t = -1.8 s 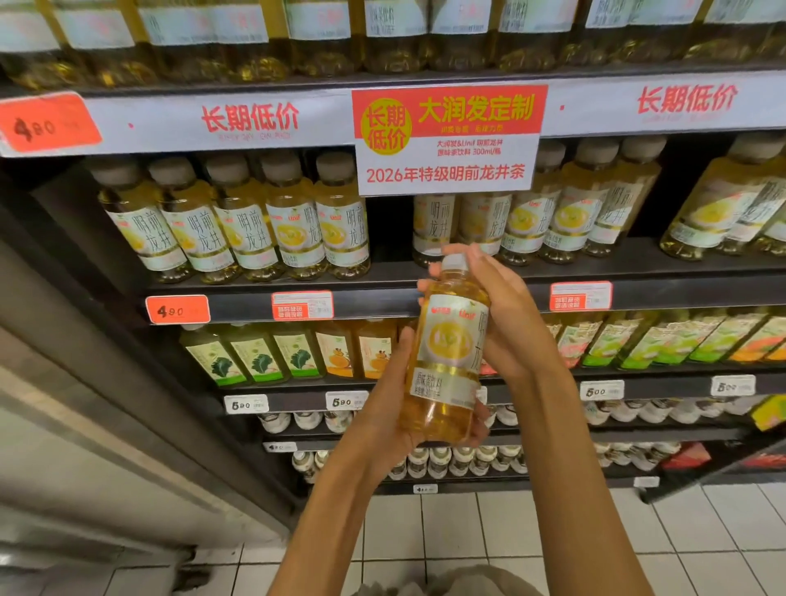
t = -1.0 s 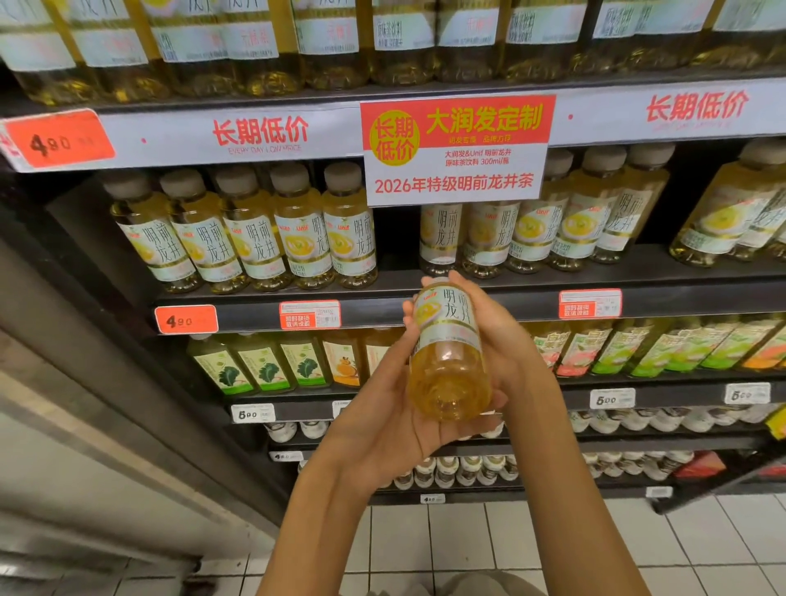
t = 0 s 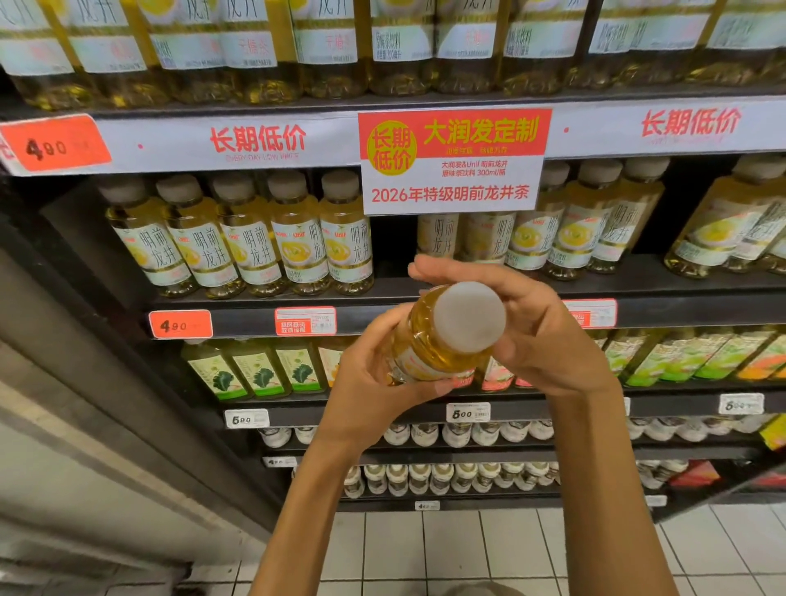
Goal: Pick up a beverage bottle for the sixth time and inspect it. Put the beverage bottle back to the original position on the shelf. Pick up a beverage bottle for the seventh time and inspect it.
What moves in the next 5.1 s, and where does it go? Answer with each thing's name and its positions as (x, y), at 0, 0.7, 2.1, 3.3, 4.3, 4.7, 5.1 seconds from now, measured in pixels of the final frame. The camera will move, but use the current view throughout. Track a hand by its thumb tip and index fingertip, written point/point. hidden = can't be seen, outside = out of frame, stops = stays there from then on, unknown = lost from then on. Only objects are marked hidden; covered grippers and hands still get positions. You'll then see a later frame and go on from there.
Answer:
yellow tea bottle with white cap: (440, 338) (439, 330) (419, 300) (395, 255) (392, 246) stops
yellow tea bottle with white cap: (437, 235) (437, 235) (437, 235) (437, 235) (437, 235) (437, 250) (452, 263)
left hand: (452, 384)/(429, 305) (421, 325)/(449, 333) (418, 310)/(429, 311) (402, 287)/(375, 264) (403, 289)/(400, 271) (445, 297)/(416, 266) (470, 310)/(436, 271)
right hand: (475, 314)/(430, 251) (468, 248)/(445, 233) (433, 251)/(428, 237) (399, 247)/(427, 237) (455, 225)/(463, 220) (436, 239)/(467, 221) (456, 250)/(487, 216)

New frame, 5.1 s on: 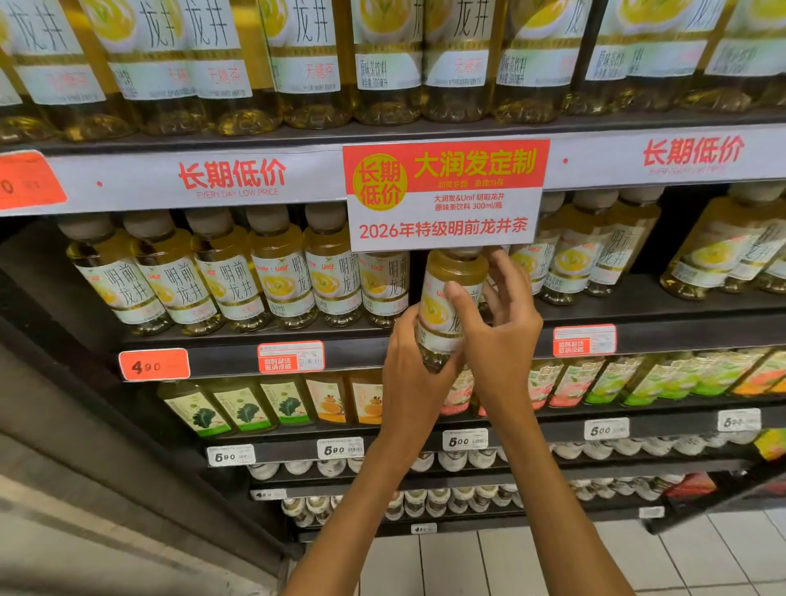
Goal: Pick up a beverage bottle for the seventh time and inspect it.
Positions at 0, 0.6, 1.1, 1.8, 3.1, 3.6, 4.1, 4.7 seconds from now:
yellow tea bottle with white cap: (448, 305) (460, 403) (445, 459) (461, 495) (486, 519) (470, 521) (429, 488) (446, 412)
left hand: (467, 344)/(430, 302) (436, 379)/(464, 376) (413, 381)/(463, 384) (410, 398)/(460, 401) (431, 416)/(526, 456) (484, 482)/(467, 422) (450, 453)/(424, 368) (412, 372)/(448, 379)
right hand: (451, 284)/(482, 247) (473, 291)/(451, 278) (471, 302)/(446, 291) (486, 293)/(451, 299) (457, 336)/(407, 361) (473, 312)/(445, 289) (449, 385)/(409, 324) (467, 300)/(454, 283)

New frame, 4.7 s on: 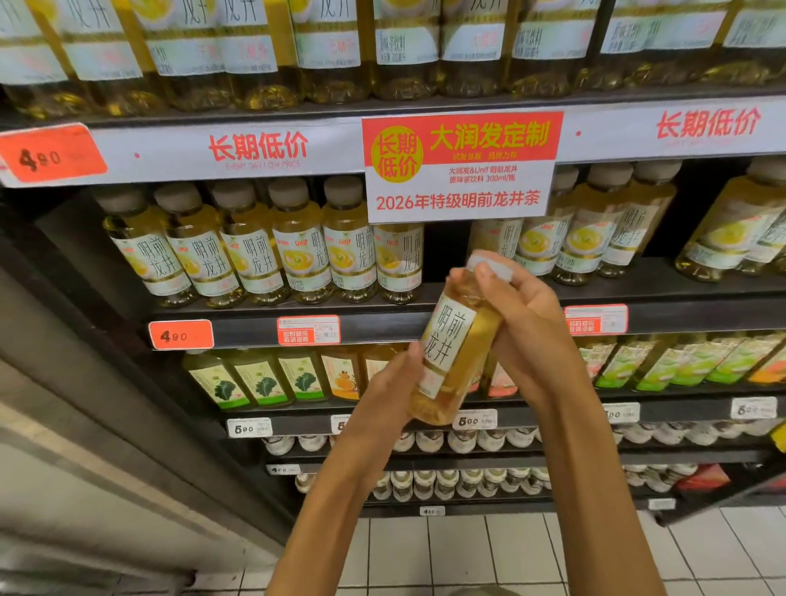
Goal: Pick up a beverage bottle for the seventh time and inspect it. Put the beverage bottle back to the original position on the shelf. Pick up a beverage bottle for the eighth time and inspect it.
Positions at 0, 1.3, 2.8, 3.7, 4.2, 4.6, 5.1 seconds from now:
yellow tea bottle with white cap: (457, 340) (458, 347) (455, 266) (449, 255) stops
yellow tea bottle with white cap: (494, 237) (494, 237) (494, 237) (494, 237) (526, 249) (560, 278) (559, 353)
left hand: (425, 338)/(459, 348) (434, 332)/(478, 351) (458, 305)/(432, 277) (473, 303)/(464, 272) (496, 308)/(479, 271) (557, 338)/(513, 280) (560, 375)/(558, 364)
right hand: (479, 268)/(466, 255) (476, 276)/(462, 260) (460, 251)/(488, 209) (510, 247)/(518, 234) (505, 248)/(543, 197) (579, 262)/(610, 213) (582, 269)/(553, 249)

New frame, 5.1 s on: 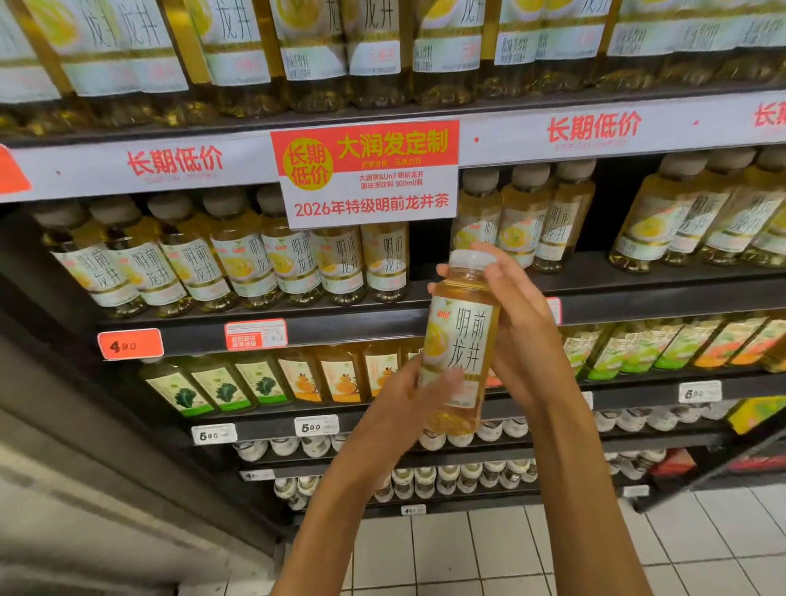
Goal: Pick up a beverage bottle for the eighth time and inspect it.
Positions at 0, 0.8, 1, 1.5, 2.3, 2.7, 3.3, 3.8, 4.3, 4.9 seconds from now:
yellow tea bottle with white cap: (458, 344) (437, 420) (450, 412) (541, 371) (531, 371) (519, 367) (540, 359) (515, 341) (505, 305) (467, 255)
left hand: (466, 365)/(473, 355) (404, 378)/(464, 397) (427, 376)/(488, 402) (489, 342)/(539, 367) (486, 347)/(556, 393) (516, 347)/(571, 355) (554, 424)/(533, 367) (507, 396)/(483, 325) (501, 356)/(469, 310) (466, 294)/(432, 271)
right hand: (483, 265)/(464, 247) (493, 304)/(447, 297) (505, 288)/(456, 279) (561, 266)/(521, 261) (516, 274)/(493, 278) (487, 294)/(463, 330) (532, 260)/(500, 251) (532, 324)/(501, 264) (501, 286)/(504, 230) (456, 242)/(472, 190)

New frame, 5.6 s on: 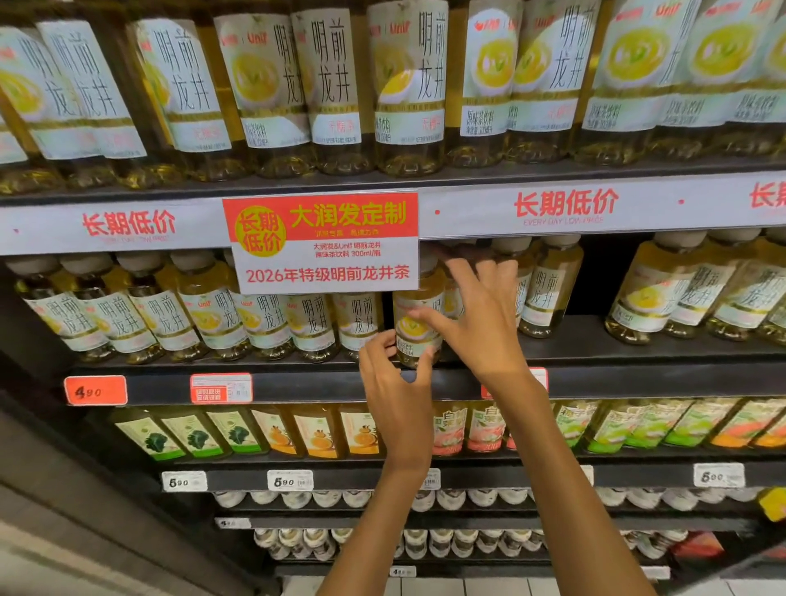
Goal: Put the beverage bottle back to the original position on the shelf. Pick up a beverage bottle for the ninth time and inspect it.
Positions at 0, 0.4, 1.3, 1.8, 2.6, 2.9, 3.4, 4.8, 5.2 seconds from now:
yellow tea bottle with white cap: (459, 280) (459, 280) (467, 301) (484, 375) (478, 475) (492, 479) (486, 508) (533, 531) (527, 533)
left hand: (430, 347)/(395, 328) (424, 357)/(393, 321) (446, 365)/(426, 323) (494, 404)/(457, 344) (443, 407)/(502, 453) (449, 404)/(496, 433) (451, 422)/(504, 464) (493, 491)/(519, 464) (467, 468)/(528, 478)
right hand: (412, 304)/(441, 268) (407, 293)/(437, 284) (462, 279)/(479, 261) (496, 307)/(506, 278) (519, 318)/(470, 315) (508, 326)/(483, 324) (499, 336)/(474, 339) (544, 323)/(497, 314) (550, 322)/(501, 302)

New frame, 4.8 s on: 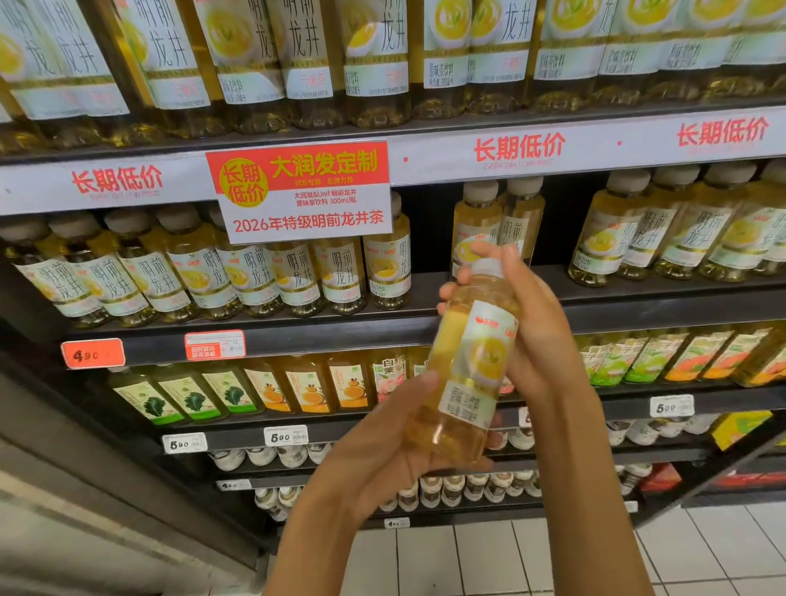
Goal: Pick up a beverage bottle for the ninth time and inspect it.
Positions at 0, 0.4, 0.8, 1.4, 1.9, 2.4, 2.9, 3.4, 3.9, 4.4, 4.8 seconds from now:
yellow tea bottle with white cap: (469, 362) (457, 350) (453, 353) (445, 354) (455, 346) (446, 339) (460, 355) (431, 356) (427, 355) (451, 357) (438, 333)
left hand: (454, 378)/(484, 377) (433, 363)/(489, 382) (477, 421)/(466, 374) (469, 404)/(445, 336) (458, 382)/(467, 358) (421, 342)/(458, 344) (419, 335)/(473, 349) (398, 338)/(477, 377) (402, 334)/(472, 370) (420, 339)/(489, 374) (458, 361)/(461, 337)
right hand: (500, 250)/(462, 249) (503, 246)/(463, 236) (460, 261)/(449, 232) (456, 362)/(425, 283) (475, 246)/(440, 235) (462, 255)/(441, 228) (475, 248)/(446, 240) (427, 251)/(401, 247) (429, 264)/(410, 272) (424, 279)/(410, 292) (435, 237)/(420, 230)

